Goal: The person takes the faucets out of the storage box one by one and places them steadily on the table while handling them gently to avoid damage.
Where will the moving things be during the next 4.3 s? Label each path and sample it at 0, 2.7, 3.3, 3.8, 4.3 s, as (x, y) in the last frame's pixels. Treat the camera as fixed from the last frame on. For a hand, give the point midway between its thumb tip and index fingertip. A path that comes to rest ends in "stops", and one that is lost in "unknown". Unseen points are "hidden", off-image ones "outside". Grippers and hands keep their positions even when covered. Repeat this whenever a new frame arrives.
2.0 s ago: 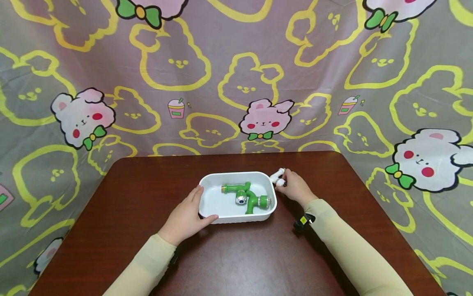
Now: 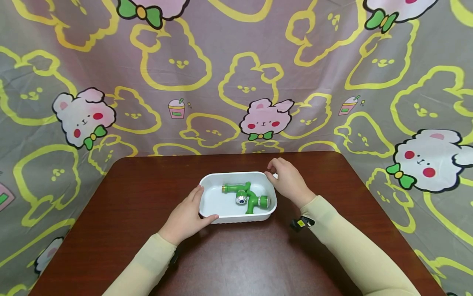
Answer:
right hand: (267, 173) (261, 203) (259, 200) (257, 199) (254, 197)

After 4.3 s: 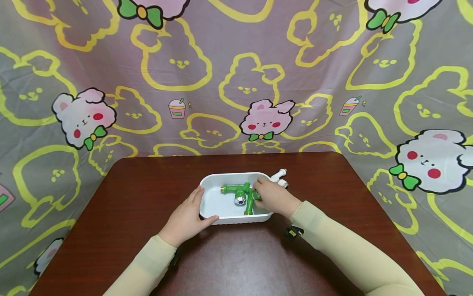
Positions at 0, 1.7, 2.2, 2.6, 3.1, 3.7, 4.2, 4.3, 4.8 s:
green faucet with chrome knob: (253, 197) (257, 184) (264, 180) (274, 178) (283, 180) (288, 184) (288, 191) (287, 193) (286, 198)
right hand: (255, 198) (258, 185) (268, 181) (279, 180) (289, 181) (294, 185) (293, 192) (292, 193) (291, 199)

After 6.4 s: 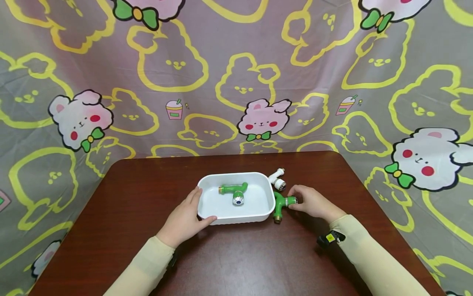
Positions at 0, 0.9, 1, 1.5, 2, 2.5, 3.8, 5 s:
right hand: (289, 203) (290, 204) (290, 204) (289, 194) (285, 186) (274, 180) (254, 183) (235, 196)

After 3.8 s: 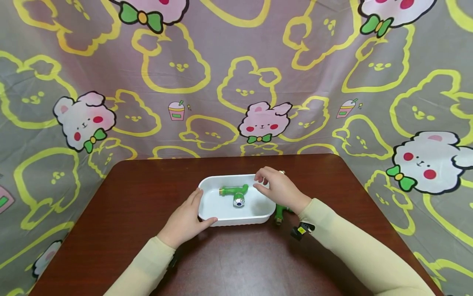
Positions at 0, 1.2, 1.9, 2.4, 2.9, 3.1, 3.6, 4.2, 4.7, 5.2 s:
right hand: (255, 185) (236, 198) (236, 202) (235, 204) (234, 204) (234, 205) (236, 201) (240, 198) (242, 197) (244, 197)

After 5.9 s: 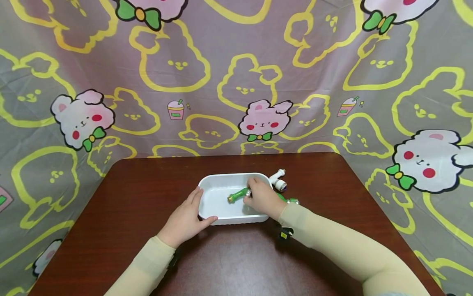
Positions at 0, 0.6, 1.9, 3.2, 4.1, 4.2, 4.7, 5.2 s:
green faucet with chrome knob: (245, 192) (245, 191) (250, 184) (280, 176) (301, 188) (303, 189) (307, 196) (308, 199)
right hand: (247, 194) (248, 193) (252, 184) (289, 176) (310, 187) (312, 189) (315, 194) (315, 197)

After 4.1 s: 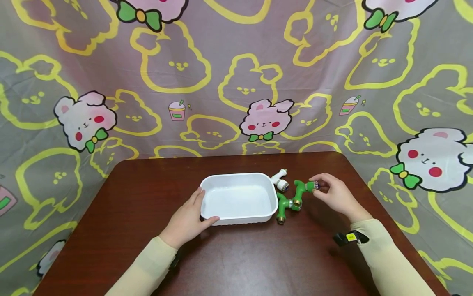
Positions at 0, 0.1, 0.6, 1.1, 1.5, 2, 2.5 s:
green faucet with chrome knob: (303, 187) (305, 189) (309, 195) (310, 198) (310, 199) (311, 200) hidden
right hand: (312, 187) (314, 188) (317, 194) (317, 197) stops

